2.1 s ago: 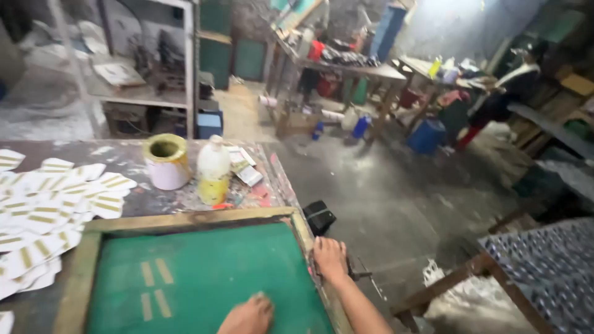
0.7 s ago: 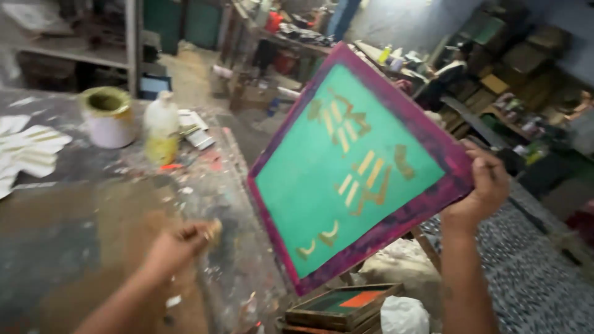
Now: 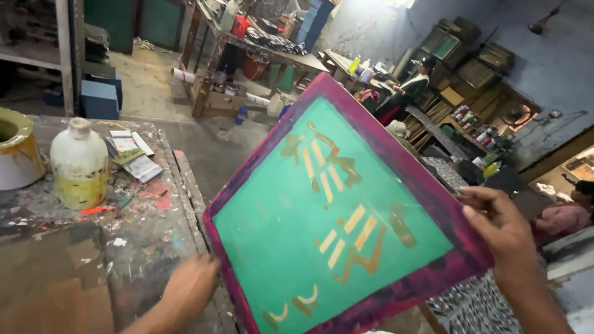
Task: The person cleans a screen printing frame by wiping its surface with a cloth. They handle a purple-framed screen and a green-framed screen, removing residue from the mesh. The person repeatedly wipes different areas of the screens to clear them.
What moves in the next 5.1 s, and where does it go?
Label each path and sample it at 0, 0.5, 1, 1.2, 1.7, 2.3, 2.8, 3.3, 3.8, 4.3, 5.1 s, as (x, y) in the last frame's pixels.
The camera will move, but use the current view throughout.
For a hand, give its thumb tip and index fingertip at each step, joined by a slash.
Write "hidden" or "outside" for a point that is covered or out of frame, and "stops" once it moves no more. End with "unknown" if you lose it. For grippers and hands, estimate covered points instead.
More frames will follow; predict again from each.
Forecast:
green mesh printing screen with purple frame: (332, 218) (338, 208) (332, 207) (336, 214) (331, 210) (326, 205) (328, 203) (325, 205) (324, 203) (323, 203) (337, 209)
small crumpled tan cloth: (175, 301) (189, 286) stops
left hand: (208, 275)/(216, 260) (285, 137)/(285, 121) (289, 139)/(285, 110) (289, 141)/(286, 113) (289, 138)/(289, 122) (287, 137)/(291, 115) (286, 138)/(291, 123) (286, 136)/(287, 133) (279, 158)/(280, 154) (260, 192)/(262, 187) (405, 236)/(394, 233)
right hand: (471, 207)/(464, 197) (467, 211)/(464, 197) (471, 220)/(473, 200) (481, 228)/(485, 209) (471, 222)/(476, 202) (461, 212)/(459, 196) (465, 210)/(461, 194) (466, 215)/(465, 200) (464, 212)/(461, 199) (456, 209)/(452, 196) (468, 209)/(466, 197)

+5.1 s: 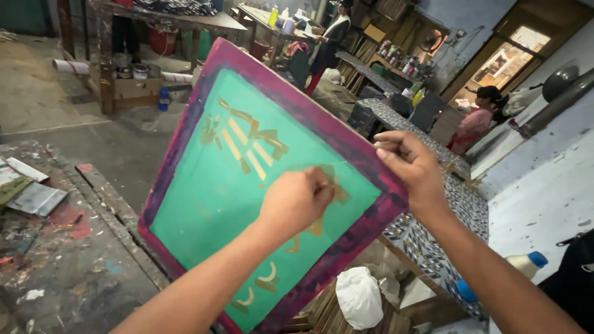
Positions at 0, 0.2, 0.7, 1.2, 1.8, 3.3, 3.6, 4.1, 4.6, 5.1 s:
green mesh printing screen with purple frame: (260, 190) (251, 191) (250, 185) stops
left hand: (334, 194)/(324, 194) (311, 179)/(290, 175) (188, 95)/(181, 80) (198, 98)/(193, 89) (199, 109)/(190, 97) (278, 162)/(273, 153) (211, 111)/(202, 96) (217, 112)/(210, 96) (204, 113)/(195, 99) (210, 106)/(209, 109)
right hand: (382, 152)/(378, 140) (378, 149)/(372, 138) (372, 149)/(365, 138) stops

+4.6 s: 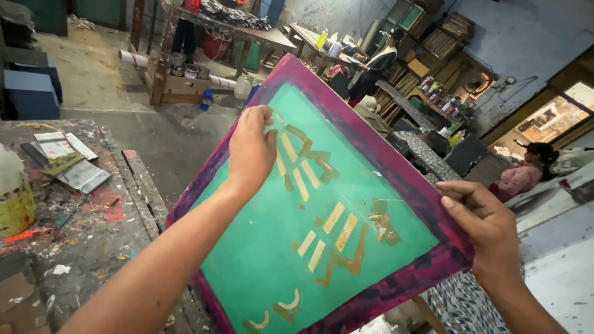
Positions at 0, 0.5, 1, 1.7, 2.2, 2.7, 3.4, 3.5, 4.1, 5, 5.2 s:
left hand: (277, 131)/(273, 115) (283, 124)/(280, 126) (301, 170)/(293, 165) (307, 147)/(303, 140) (327, 202)/(325, 197) (360, 203)/(349, 186) (301, 157)/(308, 141) (300, 158)/(309, 142) (303, 151)/(303, 148) (305, 154)/(302, 148) (309, 153)/(305, 151)

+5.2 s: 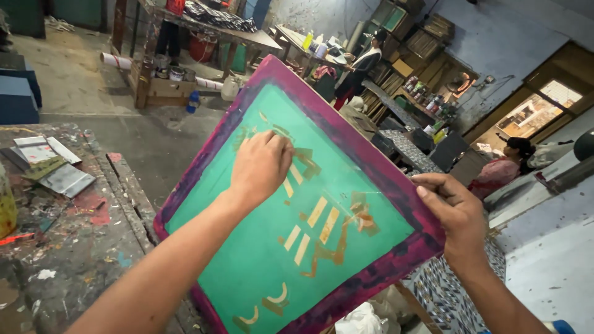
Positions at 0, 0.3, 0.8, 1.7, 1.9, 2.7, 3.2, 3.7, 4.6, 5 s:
left hand: (290, 150)/(286, 149) (305, 186)/(298, 180) (321, 254)/(319, 247) (306, 171)/(306, 158) (306, 171)/(306, 157) (352, 217)/(349, 215) (352, 209)/(359, 190) (351, 210)/(357, 189) (355, 205)/(357, 201) (349, 194)/(351, 184)

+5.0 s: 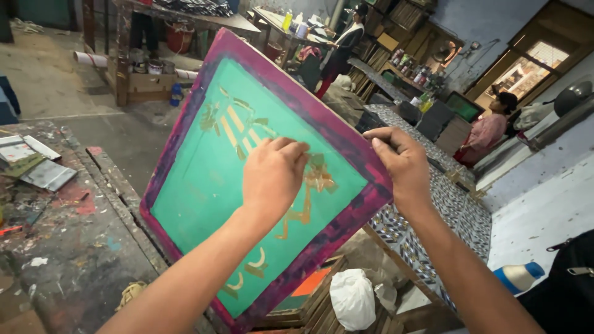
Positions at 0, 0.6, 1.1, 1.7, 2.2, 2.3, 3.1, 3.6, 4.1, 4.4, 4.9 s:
brown tape scraps: (319, 175) (319, 175) (319, 175) (319, 175) (319, 175) (319, 175) (319, 175) (319, 175) (326, 179) (327, 185) (272, 255)
left hand: (302, 158)/(304, 148) (311, 175)/(305, 168) (306, 193)/(315, 185) (322, 173)/(315, 158) (315, 179)/(320, 159) (315, 180)/(321, 160) (305, 166)/(307, 154) (318, 172)/(311, 161) (321, 174)/(317, 164) (319, 185)/(310, 177) (266, 265)/(265, 259)

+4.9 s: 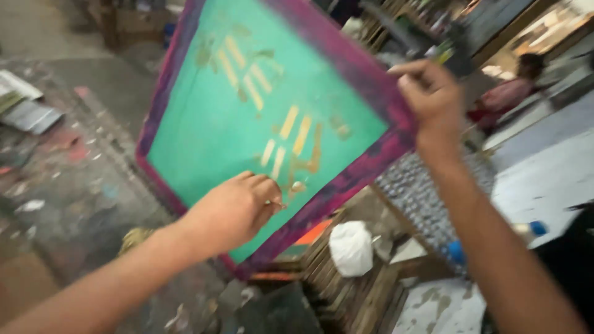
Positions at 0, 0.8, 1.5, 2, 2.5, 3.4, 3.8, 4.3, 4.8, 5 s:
green mesh printing screen with purple frame: (255, 121) (248, 135) (255, 121) (251, 117) (256, 114) (254, 113) (251, 113) (253, 115) (247, 117) (246, 117)
left hand: (273, 213)/(271, 207) (141, 317)/(146, 307) (310, 130)/(314, 100) (308, 136)/(311, 117) (317, 129)/(315, 111) (313, 131)/(311, 125) (298, 183)/(296, 175) (287, 192)/(287, 187) (290, 177)/(302, 163) (275, 190)/(290, 172)

